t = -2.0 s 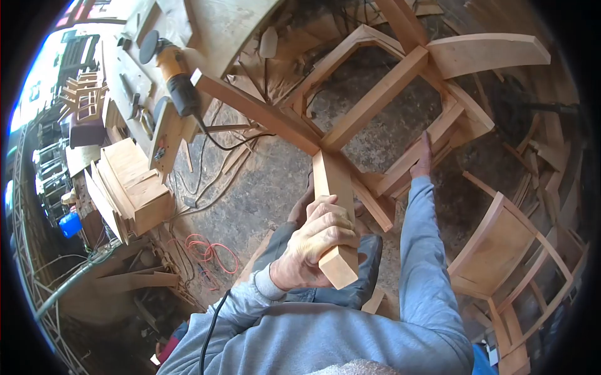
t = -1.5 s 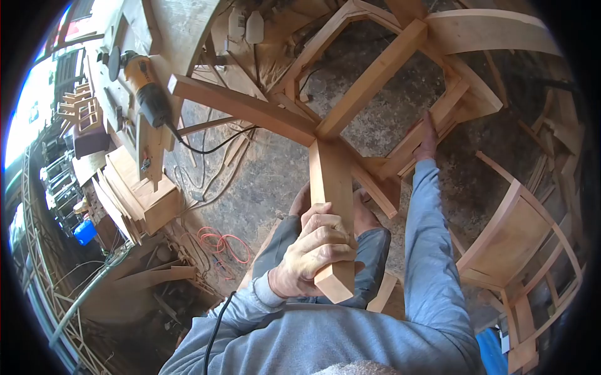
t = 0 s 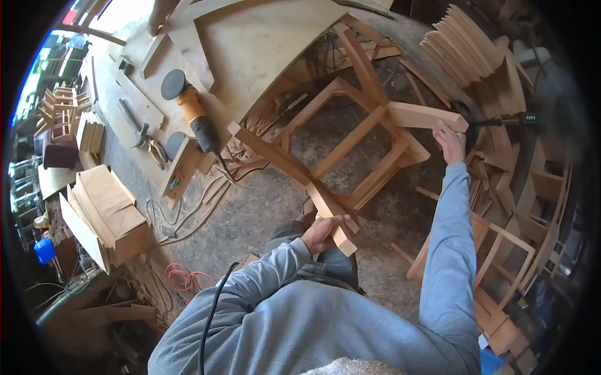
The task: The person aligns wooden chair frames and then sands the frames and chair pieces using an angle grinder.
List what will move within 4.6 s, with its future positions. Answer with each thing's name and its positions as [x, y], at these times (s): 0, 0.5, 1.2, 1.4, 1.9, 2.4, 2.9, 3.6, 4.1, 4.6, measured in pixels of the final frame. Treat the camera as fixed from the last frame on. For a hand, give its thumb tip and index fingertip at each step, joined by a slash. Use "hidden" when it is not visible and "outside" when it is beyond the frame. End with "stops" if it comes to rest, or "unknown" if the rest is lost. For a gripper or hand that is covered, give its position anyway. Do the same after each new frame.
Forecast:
wooden chair frame without seat: [349, 142] [347, 146] [359, 145] [356, 136] [344, 115] [350, 115] stops
left hand: [346, 218]/[345, 215] [339, 218]/[335, 213] [357, 228]/[346, 220] [356, 224]/[348, 214] [355, 199]/[344, 192] [358, 183]/[347, 182] [353, 179]/[356, 180] [374, 250]/[374, 254] unknown
right hand: [440, 123]/[437, 119] [431, 114]/[435, 111] [464, 125]/[467, 121] [466, 112]/[470, 107] [452, 82]/[455, 78] [453, 86]/[458, 82] [401, 154]/[405, 140] [401, 204]/[401, 197] unknown

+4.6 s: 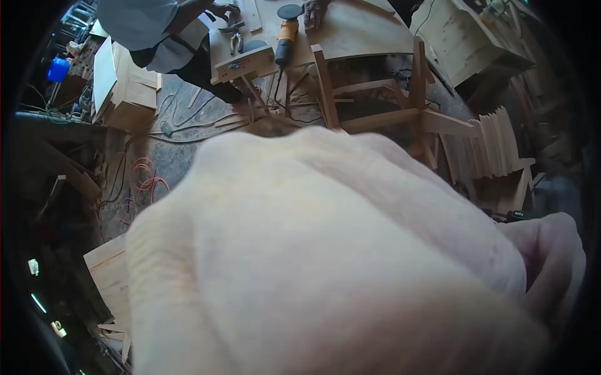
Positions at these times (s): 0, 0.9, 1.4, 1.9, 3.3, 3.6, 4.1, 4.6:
yellow angle grinder: [286, 36] [289, 33] [289, 33] [292, 69] [388, 225] [391, 222] [351, 218] [339, 196]
left hand: [494, 329]/[533, 337] [292, 43]/[283, 39] [297, 46]/[291, 46] [297, 81]/[299, 71] [391, 221]/[387, 232] [391, 216]/[390, 226] [352, 209]/[351, 224] [337, 211]/[339, 207]

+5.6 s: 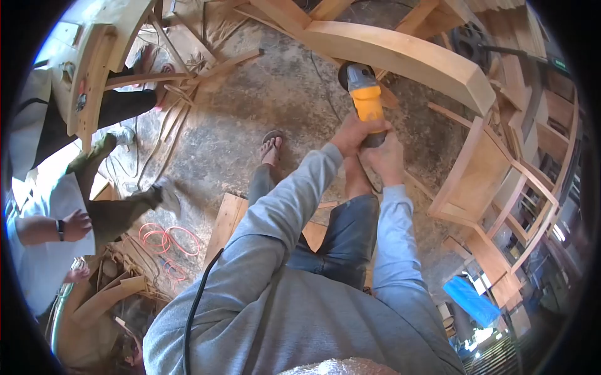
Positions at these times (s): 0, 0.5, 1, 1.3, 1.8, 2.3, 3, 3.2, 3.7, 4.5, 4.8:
yellow angle grinder: [367, 105] [403, 147] [383, 117] [369, 98] [389, 127] [405, 145] [358, 98] [366, 108] [392, 137] [410, 157] [397, 146]
left hand: [384, 124]/[381, 117] [418, 171]/[416, 163] [402, 140]/[398, 131] [389, 119]/[385, 109] [409, 149]/[407, 142] [421, 174]/[417, 160] [377, 121]/[377, 116] [384, 132]/[382, 124] [406, 163]/[403, 150] [422, 185]/[420, 173] [410, 173]/[407, 161]
right hand: [360, 142]/[377, 126] [393, 181]/[404, 168] [380, 156]/[394, 139] [371, 140]/[385, 119] [388, 168]/[403, 146] [396, 183]/[406, 166] [351, 139]/[374, 119] [357, 150]/[382, 127] [381, 171]/[393, 154] [396, 185]/[406, 177] [381, 179]/[389, 171]

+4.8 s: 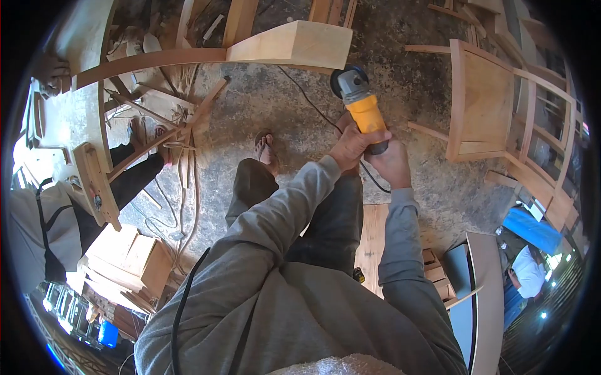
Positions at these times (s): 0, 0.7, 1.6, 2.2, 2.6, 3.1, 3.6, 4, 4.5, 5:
wooden chair frame without seat: [241, 19] [241, 19] [241, 19] [241, 19] [241, 19] [292, 37] [308, 34] [317, 33] [319, 35] [299, 43]
yellow angle grinder: [365, 113] [361, 110] [314, 87] [358, 109] [397, 131] [375, 114] [332, 91] [311, 86] [329, 92] [363, 110]
left hand: [387, 136]/[383, 124] [384, 127]/[380, 119] [338, 97]/[338, 92] [383, 126]/[379, 116] [336, 135]/[336, 130] outside/[309, 24] outside/[291, 27] outside/[295, 25] outside/[291, 28] outside/[288, 25]
right hand: [365, 152]/[372, 141] [363, 146]/[371, 133] [327, 120]/[337, 99] [363, 146]/[372, 131] [393, 164]/[404, 148] [379, 148]/[391, 129] [344, 126]/[355, 108] [327, 121]/[337, 101] [338, 127]/[351, 104] [366, 145]/[380, 122]

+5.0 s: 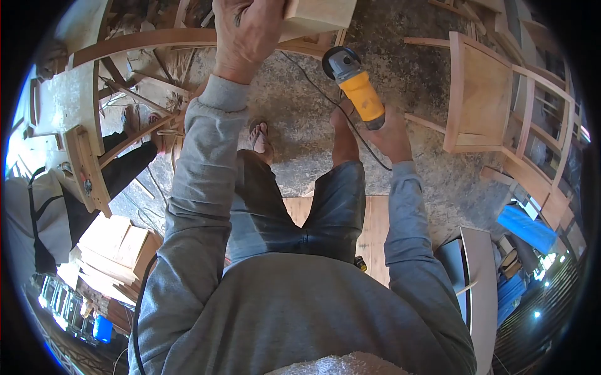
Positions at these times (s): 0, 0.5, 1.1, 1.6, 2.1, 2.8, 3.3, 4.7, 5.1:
wooden chair frame without seat: [299, 26] [297, 26] [305, 23] [274, 24] outside outside outside stops
yellow angle grinder: [362, 95] [362, 93] [320, 83] [392, 118] [369, 112] [359, 106] stops
right hand: [364, 129]/[379, 107] [364, 125]/[380, 102] [335, 117]/[346, 95] [384, 148]/[397, 135] [356, 131]/[354, 128] [347, 126]/[344, 120] [348, 130]/[347, 123] [348, 126]/[346, 121] [351, 125]/[348, 120]

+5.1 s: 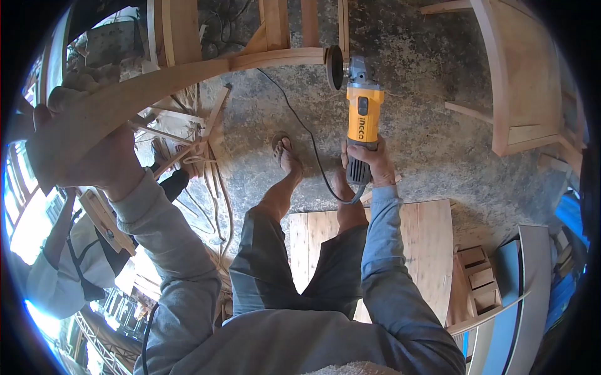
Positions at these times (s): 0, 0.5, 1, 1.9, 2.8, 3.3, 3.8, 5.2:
wooden chair frame without seat: [180, 28] [191, 34] outside outside outside stops
yellow angle grinder: [363, 116] [363, 103] [393, 110] hidden hidden hidden hidden hidden
left hand: [45, 122]/[75, 105] [38, 146]/[58, 116] [72, 119]/[95, 107] outside/[140, 0] outside stops
right hand: [350, 148]/[350, 139] [353, 125]/[352, 122] [382, 132]/[381, 134] outside outside outside unknown

